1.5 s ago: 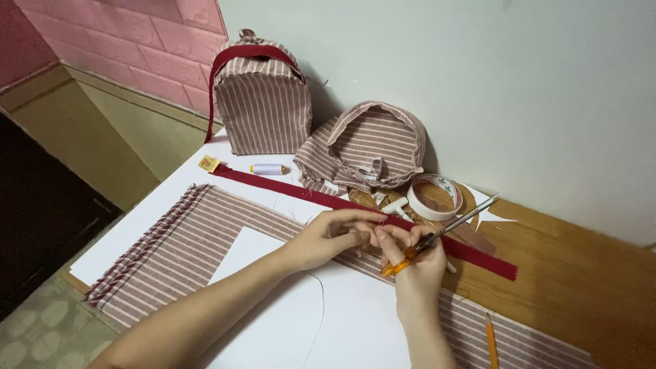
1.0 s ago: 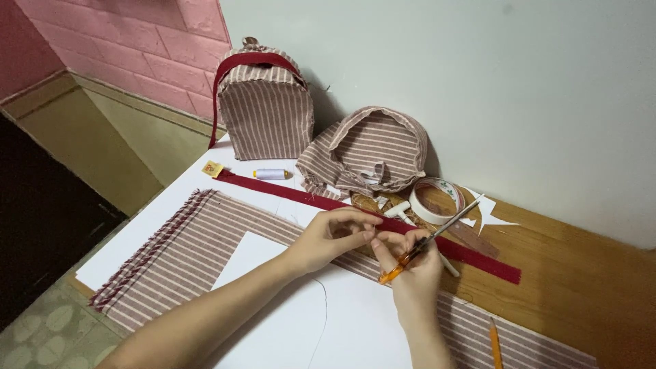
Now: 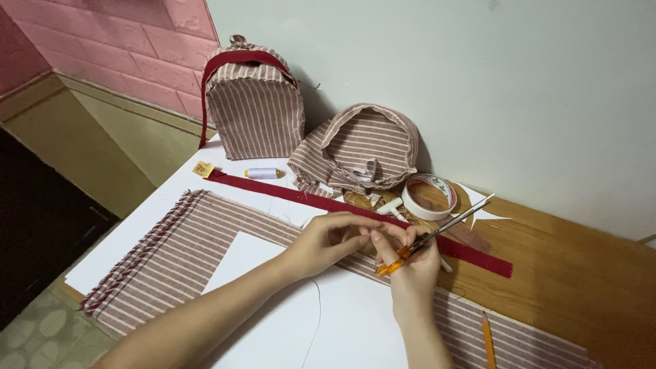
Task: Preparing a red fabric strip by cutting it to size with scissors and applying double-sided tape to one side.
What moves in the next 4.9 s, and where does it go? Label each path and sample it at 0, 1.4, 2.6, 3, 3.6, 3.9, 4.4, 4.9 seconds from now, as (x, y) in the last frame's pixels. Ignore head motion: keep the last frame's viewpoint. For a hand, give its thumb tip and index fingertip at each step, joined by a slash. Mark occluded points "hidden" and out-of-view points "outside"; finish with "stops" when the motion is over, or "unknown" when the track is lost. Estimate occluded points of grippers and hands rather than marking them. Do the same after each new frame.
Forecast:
orange-handled scissors: (427, 237) (415, 235) (412, 238) (413, 237) (422, 236) (419, 240) (426, 237) (423, 235)
sewing needle with thin thread: (370, 233) (361, 230) (357, 225) (357, 225) (363, 221) (364, 226) (368, 225) (362, 217)
left hand: (366, 240)/(381, 225) (359, 222)/(357, 234) (349, 211)/(351, 217) (350, 212)/(354, 222) (355, 219)/(361, 229) (362, 228)/(365, 239) (358, 222)/(363, 225) (341, 203)/(348, 208)

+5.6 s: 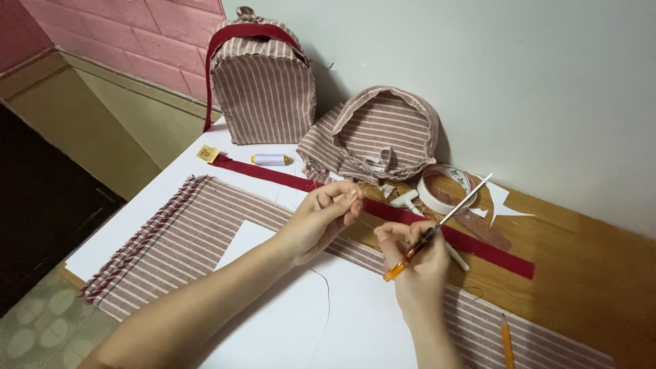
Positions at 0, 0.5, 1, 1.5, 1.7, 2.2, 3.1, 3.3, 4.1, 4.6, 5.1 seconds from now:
orange-handled scissors: (432, 232) (385, 245) (366, 247) (364, 248) (363, 248) stops
sewing needle with thin thread: (364, 210) (347, 173) (344, 167) (344, 172) stops
left hand: (355, 196)/(364, 198) (339, 177)/(343, 155) (331, 170)/(319, 161) (335, 174)/(322, 166) stops
right hand: (383, 236)/(411, 243) (368, 248)/(367, 261) (351, 248)/(362, 276) (350, 251)/(353, 273) (347, 253)/(341, 267) (338, 256)/(344, 274) (348, 256)/(335, 262) (346, 258)/(345, 276) (341, 258)/(341, 275) (344, 255)/(337, 275) (346, 258)/(333, 275)

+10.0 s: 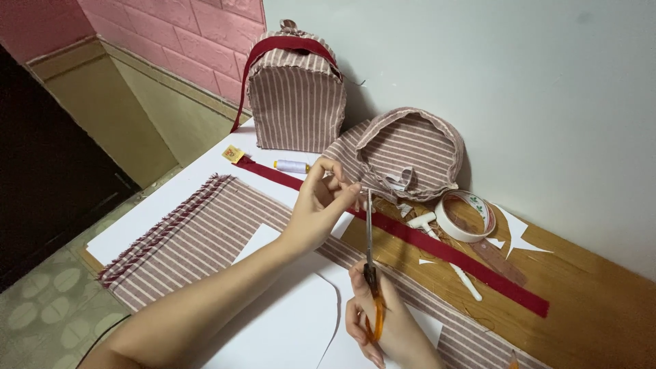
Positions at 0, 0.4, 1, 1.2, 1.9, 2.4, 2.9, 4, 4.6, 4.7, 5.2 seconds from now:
orange-handled scissors: (370, 266) (369, 268) (368, 269) (367, 266) (376, 252) (436, 368) outside (431, 348) stops
sewing needle with thin thread: (364, 188) (363, 187) (362, 188) (363, 187) (362, 183) (366, 190) (373, 199) (396, 230) (402, 236) (399, 237) (412, 240)
left hand: (356, 188)/(343, 183) (355, 188)/(343, 182) (354, 186)/(342, 184) (355, 188)/(343, 183) (359, 181)/(352, 174) (361, 189)/(352, 175) (369, 197)/(363, 184) (391, 230)/(391, 216) (392, 235)/(393, 222) (392, 236)/(393, 224) (393, 243)/(396, 228)
right hand: (352, 272)/(347, 287) (357, 274)/(341, 291) (354, 274)/(345, 287) (352, 273)/(342, 278) (390, 289)/(419, 242) outside/(462, 361) outside (399, 245)/(399, 230) (413, 247)/(412, 237) (402, 247)/(407, 233) (431, 250)/(425, 245)

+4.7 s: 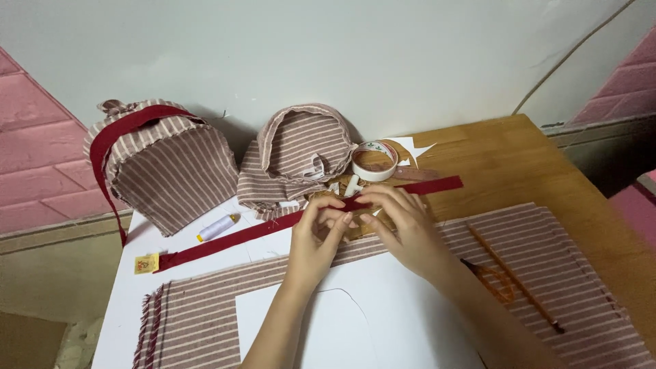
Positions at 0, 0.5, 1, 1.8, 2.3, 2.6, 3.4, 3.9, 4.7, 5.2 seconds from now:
sewing needle with thin thread: (356, 213) (365, 208) (376, 202) (359, 210) (355, 212) (354, 211) (350, 215) (350, 216) (350, 214) (359, 207)
left hand: (350, 217)/(344, 208) (355, 221)/(348, 209) (354, 221)/(353, 209) (356, 222)/(360, 213) (350, 220)/(353, 204) (350, 220)/(356, 207) (349, 215)/(344, 193) (345, 215)/(343, 194) (342, 212)/(340, 188) (349, 215)/(351, 192)
right hand: (364, 219)/(359, 206) (382, 204)/(376, 204) (408, 183)/(407, 179) (369, 211)/(365, 208) (364, 218)/(359, 213) (364, 218)/(359, 215) (362, 227)/(353, 220) (361, 228)/(357, 225) (361, 229)/(355, 231) (374, 212)/(366, 209)

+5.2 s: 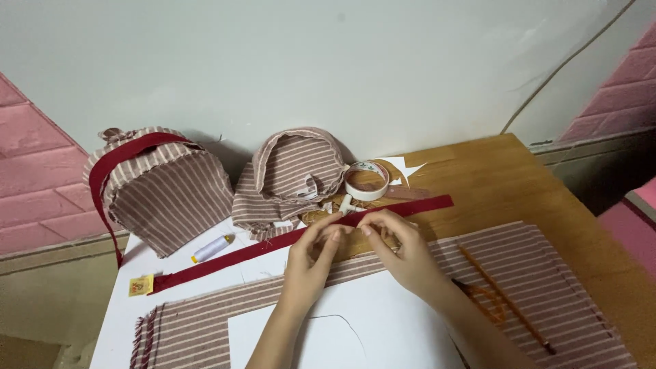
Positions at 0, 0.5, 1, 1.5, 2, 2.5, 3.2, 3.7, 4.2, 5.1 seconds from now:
sewing needle with thin thread: (350, 228) (369, 225) (327, 239) (357, 235) (362, 241) (362, 239) (361, 232) (346, 243) (353, 241) (361, 240)
left hand: (340, 236)/(343, 213) (361, 249)/(365, 243) (310, 224)/(323, 215) (355, 245)/(359, 235) (363, 258)/(367, 251) (360, 250)/(363, 241) (348, 242)/(351, 237) (348, 242)/(353, 237) (354, 245)/(359, 241) (357, 251)/(359, 240)
right hand: (364, 233)/(357, 230) (386, 218)/(382, 215) (345, 260)/(336, 258) (365, 236)/(357, 228) (368, 233)/(362, 230) (367, 234)/(361, 233) (390, 221)/(382, 220) (348, 256)/(344, 225) (357, 242)/(352, 231) (367, 238)/(360, 238)

